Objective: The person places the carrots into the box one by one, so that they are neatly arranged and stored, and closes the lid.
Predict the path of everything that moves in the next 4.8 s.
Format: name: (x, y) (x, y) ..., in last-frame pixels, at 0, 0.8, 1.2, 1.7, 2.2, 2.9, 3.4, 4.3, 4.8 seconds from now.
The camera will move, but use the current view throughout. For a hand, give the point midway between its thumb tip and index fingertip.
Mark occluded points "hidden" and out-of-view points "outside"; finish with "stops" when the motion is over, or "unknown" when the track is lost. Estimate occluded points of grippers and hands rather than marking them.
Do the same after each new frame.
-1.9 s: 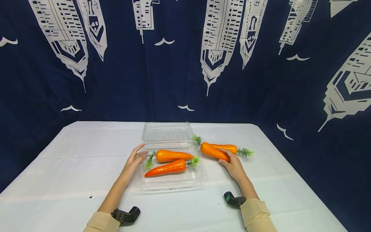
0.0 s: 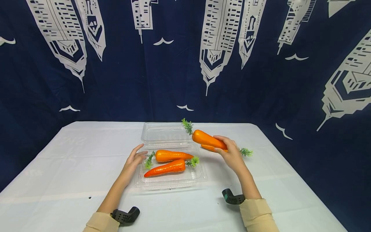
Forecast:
orange toy carrot: (208, 140) (194, 146) (188, 153) (179, 162) (172, 169) (171, 172) (170, 173) (169, 175) (167, 175)
right hand: (218, 143) (206, 148) (200, 153) (192, 161) (185, 167) (184, 169) stops

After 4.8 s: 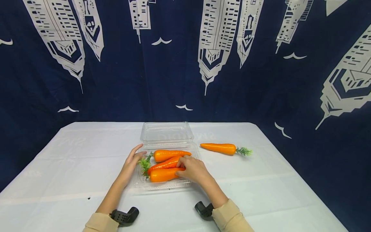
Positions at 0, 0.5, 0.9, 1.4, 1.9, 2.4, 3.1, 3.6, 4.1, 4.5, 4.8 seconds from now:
right hand: (181, 171) (181, 171) (181, 168) (197, 151) (209, 145) (222, 144) (230, 146) (228, 149) stops

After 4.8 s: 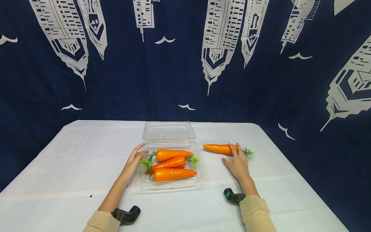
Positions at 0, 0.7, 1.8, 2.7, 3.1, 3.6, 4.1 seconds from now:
orange toy carrot: (223, 150) (219, 152) (220, 154) (221, 154) (223, 152) (225, 147) (225, 141)
right hand: (230, 151) (229, 152) (229, 154) (229, 153) (231, 152) (234, 148) (233, 143)

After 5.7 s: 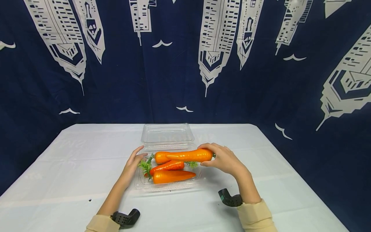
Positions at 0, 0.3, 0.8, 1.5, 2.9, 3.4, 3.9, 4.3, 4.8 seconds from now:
orange toy carrot: (193, 156) (188, 162) (185, 168) (179, 175) (173, 179) stops
right hand: (204, 157) (198, 163) (196, 168) (191, 173) (184, 177) (183, 176) (184, 176) (187, 173) (190, 163)

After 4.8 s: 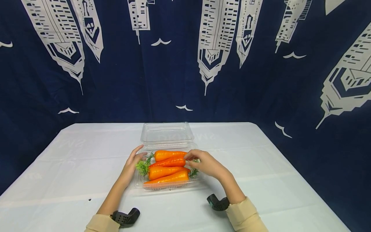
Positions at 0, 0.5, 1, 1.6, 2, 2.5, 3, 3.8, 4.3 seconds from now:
clear plastic box with hinged lid: (169, 157) (169, 157) (169, 157) (169, 157) (168, 157) (168, 156) (167, 151) stops
right hand: (189, 162) (200, 145) (200, 138) (195, 139) (194, 139) (193, 139) (196, 136) (197, 134) (199, 136)

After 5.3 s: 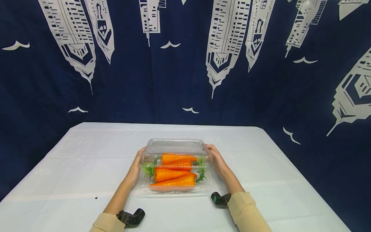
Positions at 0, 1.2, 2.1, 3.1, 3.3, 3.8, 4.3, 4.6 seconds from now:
left hand: (148, 149) (151, 151) (152, 151) (149, 163) (149, 169) (148, 182) stops
right hand: (209, 150) (211, 161) (213, 171) (213, 172) (213, 172) (213, 176) (213, 183) (213, 183)

